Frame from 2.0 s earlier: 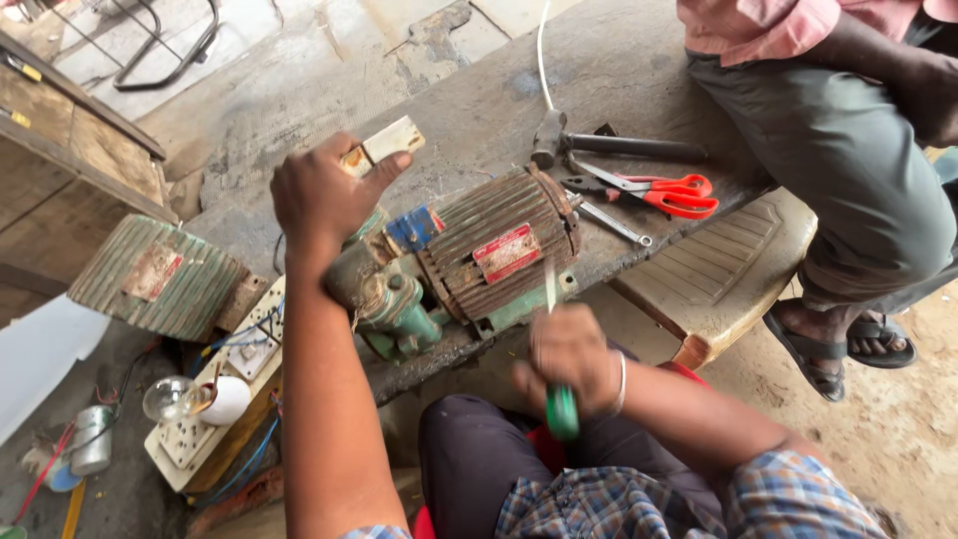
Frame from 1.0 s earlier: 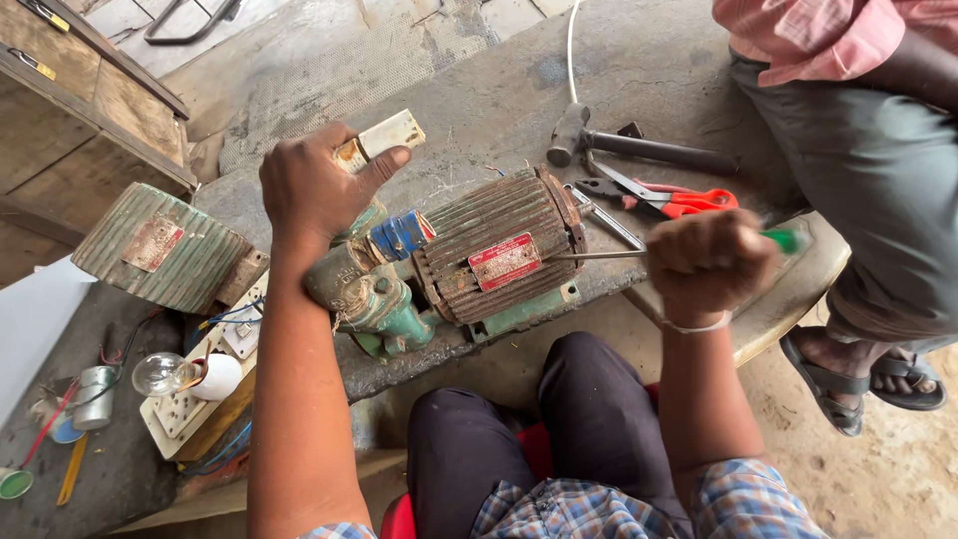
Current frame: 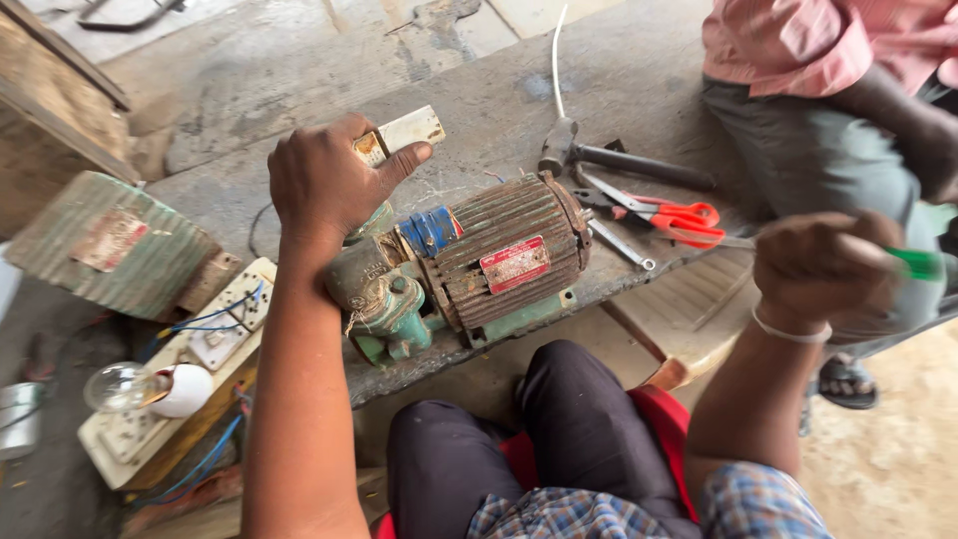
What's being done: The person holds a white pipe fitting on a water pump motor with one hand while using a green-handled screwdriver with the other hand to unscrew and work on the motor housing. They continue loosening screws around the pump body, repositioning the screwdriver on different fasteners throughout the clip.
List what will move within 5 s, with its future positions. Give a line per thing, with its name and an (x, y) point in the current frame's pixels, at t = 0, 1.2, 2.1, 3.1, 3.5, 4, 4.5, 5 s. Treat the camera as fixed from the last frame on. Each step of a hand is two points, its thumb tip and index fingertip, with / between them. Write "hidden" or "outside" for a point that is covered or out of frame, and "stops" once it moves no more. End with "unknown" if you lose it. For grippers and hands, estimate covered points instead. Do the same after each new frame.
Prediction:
green-handled screwdriver: (808, 253) (662, 302) (451, 418) (488, 404) (516, 388) (614, 319) (607, 270) (650, 250)
right hand: (840, 256)/(820, 283) (651, 325)/(671, 326) (398, 494)/(444, 470) (447, 464)/(478, 449) (516, 472)/(523, 428) (713, 351)/(651, 326) (661, 250)/(627, 242) (711, 241)/(661, 264)

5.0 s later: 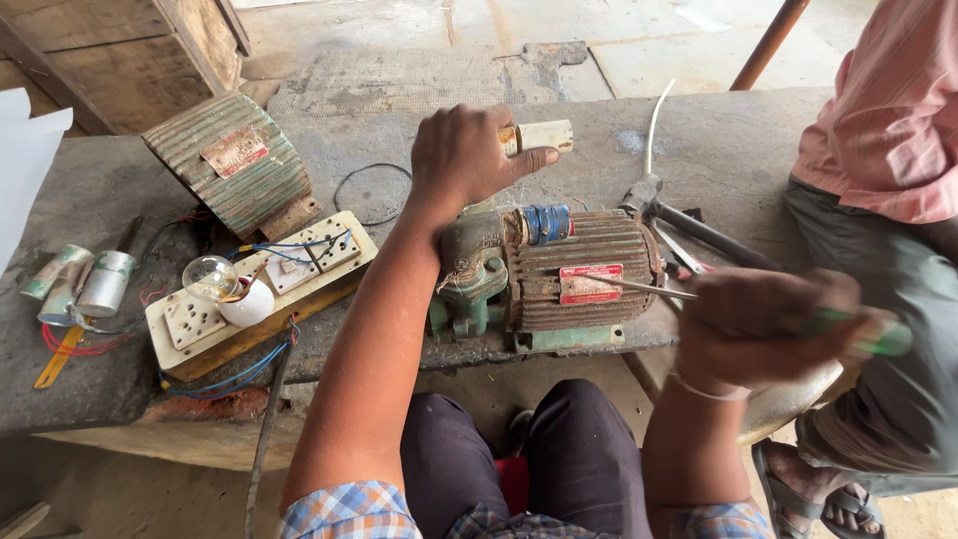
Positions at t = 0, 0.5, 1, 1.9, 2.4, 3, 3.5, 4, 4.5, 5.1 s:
green-handled screwdriver: (737, 307) (718, 307) (714, 307) (700, 351) (586, 406) (466, 449) (565, 415) (476, 429) (541, 433) (648, 332)
right hand: (804, 314)/(741, 324) (783, 307)/(741, 324) (772, 312)/(735, 334) (739, 374)/(721, 382) (551, 467)/(585, 452) outside/(469, 510) (530, 521)/(563, 467) (458, 522)/(476, 480) (504, 525)/(544, 486) (681, 341)/(679, 356)

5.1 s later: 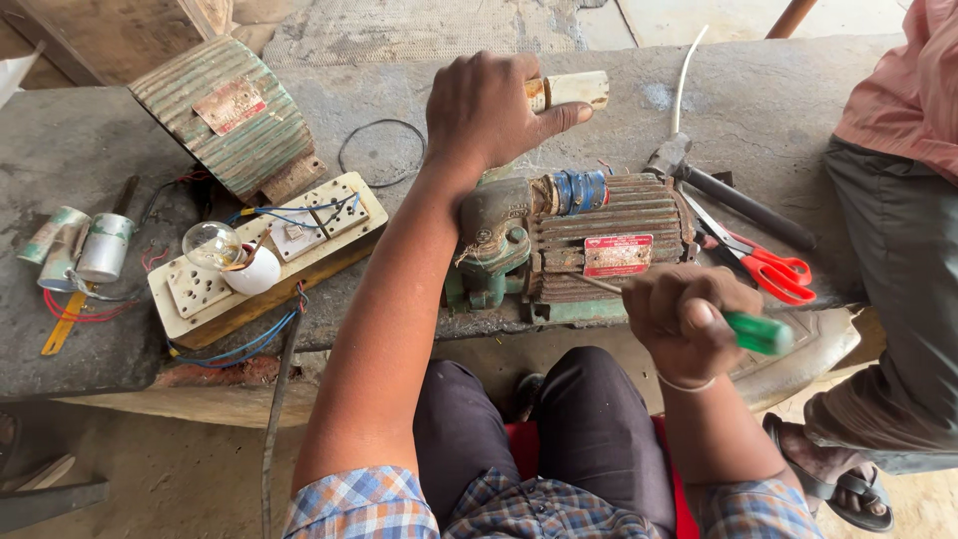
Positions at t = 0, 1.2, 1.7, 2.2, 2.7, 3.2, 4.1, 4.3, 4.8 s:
green-handled screwdriver: (677, 307) (669, 336) (606, 391) (696, 358) (597, 382) (558, 403) (676, 387) (624, 395) (685, 383)
right hand: (716, 319)/(708, 332) (676, 331)/(682, 353) (601, 449)/(612, 433) (713, 371)/(712, 381) (586, 408)/(590, 390) (546, 452)/(565, 439) (640, 394)/(662, 394) (590, 407)/(619, 408) (666, 423)/(669, 410)

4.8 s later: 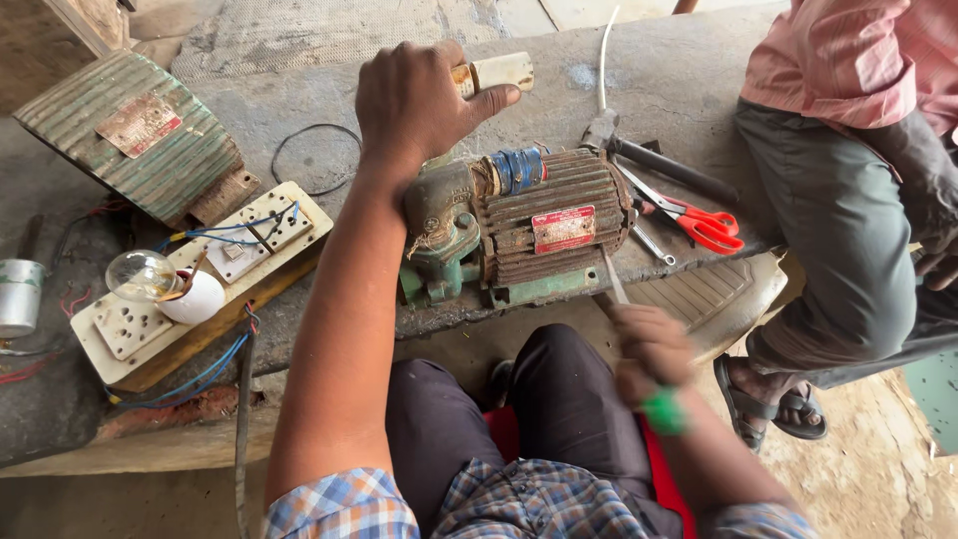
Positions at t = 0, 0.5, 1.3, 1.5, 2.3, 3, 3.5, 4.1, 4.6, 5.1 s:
green-handled screwdriver: (636, 338) (555, 366) (698, 337) (615, 366) (629, 331) (563, 363) (783, 323) (600, 332) (572, 361) (506, 386)
right hand: (623, 378)/(626, 367) (541, 414)/(561, 405) (670, 359)/(690, 366) (599, 413)/(618, 401) (617, 359)/(644, 356) (547, 424)/(581, 398) (745, 328)/(758, 324) (590, 371)/(612, 363) (549, 422)/(574, 400) (512, 457)/(523, 425)

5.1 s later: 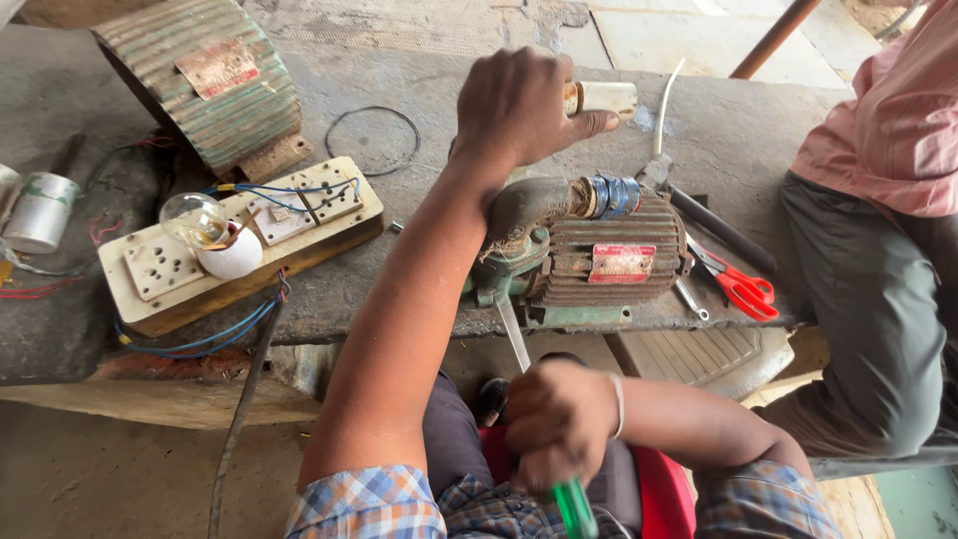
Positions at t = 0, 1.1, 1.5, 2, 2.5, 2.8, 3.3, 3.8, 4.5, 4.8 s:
green-handled screwdriver: (540, 412) (565, 387) (632, 385) (619, 372) (641, 364) (640, 363) (635, 360) (651, 360) (590, 385) (741, 380)
right hand: (537, 487)/(551, 455) (539, 452)/(572, 429) (610, 439)/(655, 420) (597, 417)/(645, 398) (602, 404)/(647, 390) (601, 398)/(647, 379) (601, 398)/(648, 384) (624, 386)/(661, 386) (564, 448)/(597, 422) (736, 402)/(729, 399)

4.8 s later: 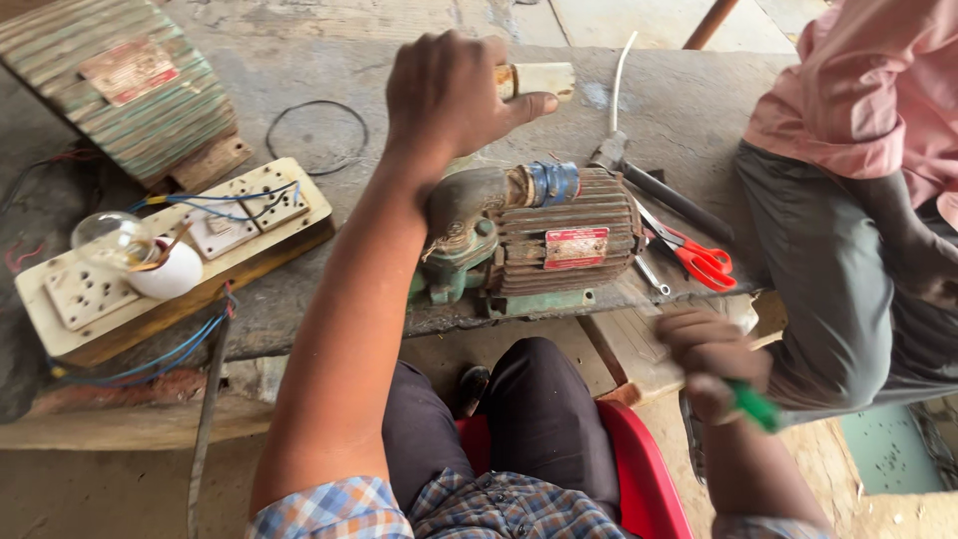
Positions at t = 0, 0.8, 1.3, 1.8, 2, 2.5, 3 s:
green-handled screwdriver: (696, 353) (606, 368) (706, 273) (626, 196) (672, 266) (589, 361) (588, 340)
water pump motor with white pipe fitting: (524, 235) (520, 235) (519, 234) (513, 212) (513, 209) (504, 209) (504, 211)
left hand: (554, 113)/(488, 80) (550, 110)/(489, 73) (553, 109)/(489, 72) (528, 83)/(459, 76) (515, 80)/(446, 77) (513, 79)/(446, 61) (513, 82)/(446, 61)
right hand: (691, 377)/(687, 373) (600, 406)/(612, 384) (693, 272)/(721, 263) (616, 197)/(631, 188) (669, 269)/(691, 259) (612, 446)/(600, 413) (620, 422)/(602, 390)

